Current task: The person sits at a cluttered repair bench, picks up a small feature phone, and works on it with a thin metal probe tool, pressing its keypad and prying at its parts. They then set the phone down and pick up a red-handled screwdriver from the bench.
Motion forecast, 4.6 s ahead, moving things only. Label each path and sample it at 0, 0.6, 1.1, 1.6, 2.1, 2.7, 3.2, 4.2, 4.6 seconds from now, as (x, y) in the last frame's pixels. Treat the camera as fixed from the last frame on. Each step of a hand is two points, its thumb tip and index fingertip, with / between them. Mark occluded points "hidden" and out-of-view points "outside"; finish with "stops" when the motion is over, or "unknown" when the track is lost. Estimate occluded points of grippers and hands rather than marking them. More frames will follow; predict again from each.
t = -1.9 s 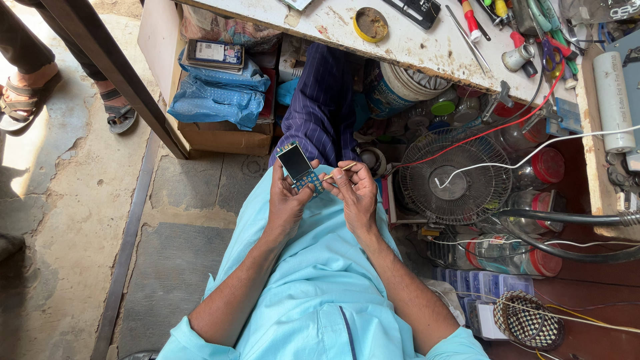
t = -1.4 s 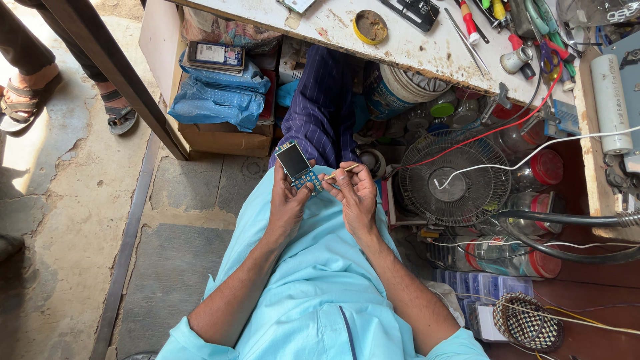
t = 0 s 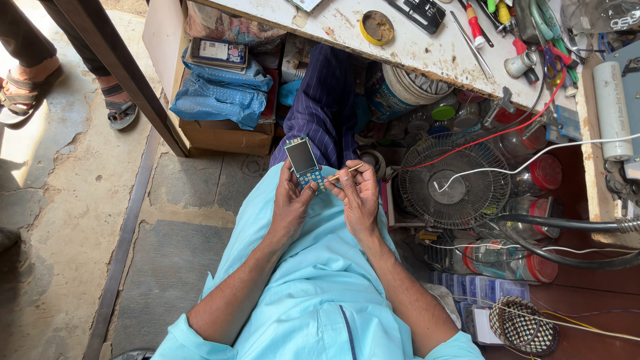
left hand: (316, 183)/(302, 154) (318, 184)/(295, 148) (314, 184)/(289, 149) (316, 185)/(292, 149) (317, 183)/(292, 149) (316, 182)/(299, 152) stops

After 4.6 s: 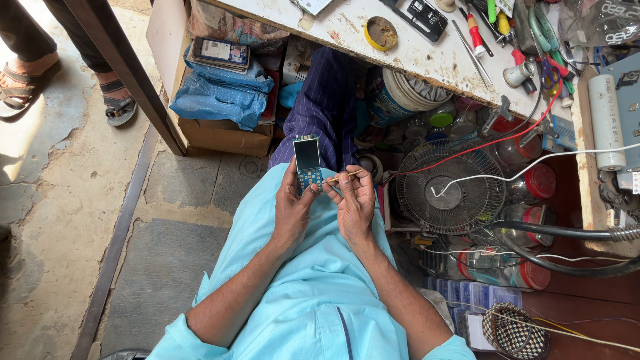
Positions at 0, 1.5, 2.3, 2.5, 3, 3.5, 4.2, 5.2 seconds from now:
thin metal probe tool: (344, 176) (351, 174) (363, 175) (357, 175) (351, 175) (366, 175) (352, 178) (346, 175)
right hand: (345, 178)/(345, 169) (353, 178)/(351, 167) (365, 176)/(366, 166) (358, 179)/(358, 168) (352, 177)/(352, 166) (368, 175)/(370, 165) (353, 180)/(352, 171) (345, 177)/(348, 170)

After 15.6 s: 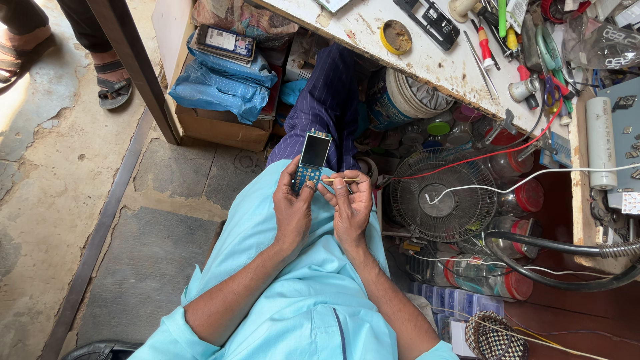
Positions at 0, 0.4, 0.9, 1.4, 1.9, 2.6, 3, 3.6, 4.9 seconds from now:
feature phone circuit board with screen: (312, 162) (311, 163) (312, 162) (312, 162) (312, 162) (312, 161) (311, 162) (313, 161) (294, 162)
left hand: (312, 182)/(302, 157) (312, 182)/(301, 157) (311, 182)/(302, 156) (311, 182)/(302, 156) (311, 183)/(301, 156) (311, 182)/(300, 156) (311, 182)/(300, 157) (311, 181)/(302, 156) (295, 182)/(285, 158)
right hand: (339, 183)/(343, 174) (337, 183)/(341, 174) (336, 182)/(341, 174) (339, 183)/(343, 174) (339, 182)/(344, 173) (339, 182)/(344, 173) (337, 180)/(342, 171) (338, 179)/(344, 172) (454, 64)/(464, 63)

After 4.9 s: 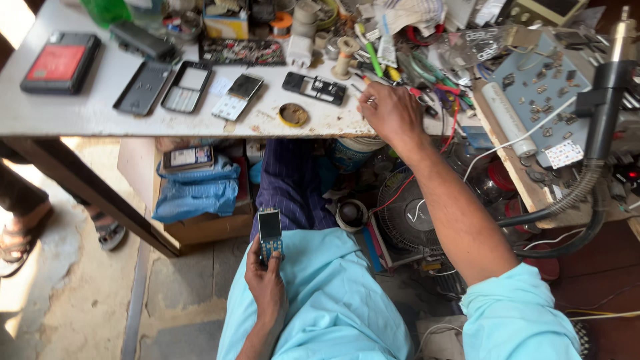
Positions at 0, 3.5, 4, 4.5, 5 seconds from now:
feature phone circuit board with screen: (271, 235) hidden hidden (221, 228) (228, 238)
red-handled screwdriver with grey ends: hidden outside outside outside (454, 214)
right hand: (359, 108)/(367, 103) outside outside outside (473, 223)/(468, 217)

